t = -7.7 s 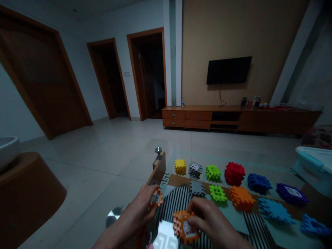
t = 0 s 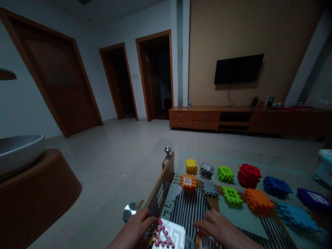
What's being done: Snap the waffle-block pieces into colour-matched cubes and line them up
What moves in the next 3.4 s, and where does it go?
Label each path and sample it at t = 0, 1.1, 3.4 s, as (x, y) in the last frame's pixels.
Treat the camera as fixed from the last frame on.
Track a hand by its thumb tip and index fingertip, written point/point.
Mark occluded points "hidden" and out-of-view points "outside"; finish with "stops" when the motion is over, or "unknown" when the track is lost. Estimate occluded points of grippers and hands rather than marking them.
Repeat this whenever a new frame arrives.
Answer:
pink triangular waffle piece: (163, 236) (181, 224) (171, 180)
yellow-orange waffle piece with tag: (153, 235) hidden (162, 213)
left hand: (147, 247)/(162, 227) (178, 232)/(185, 230) (156, 224)/(165, 195)
right hand: outside/(193, 228) outside (177, 178)/(176, 178)

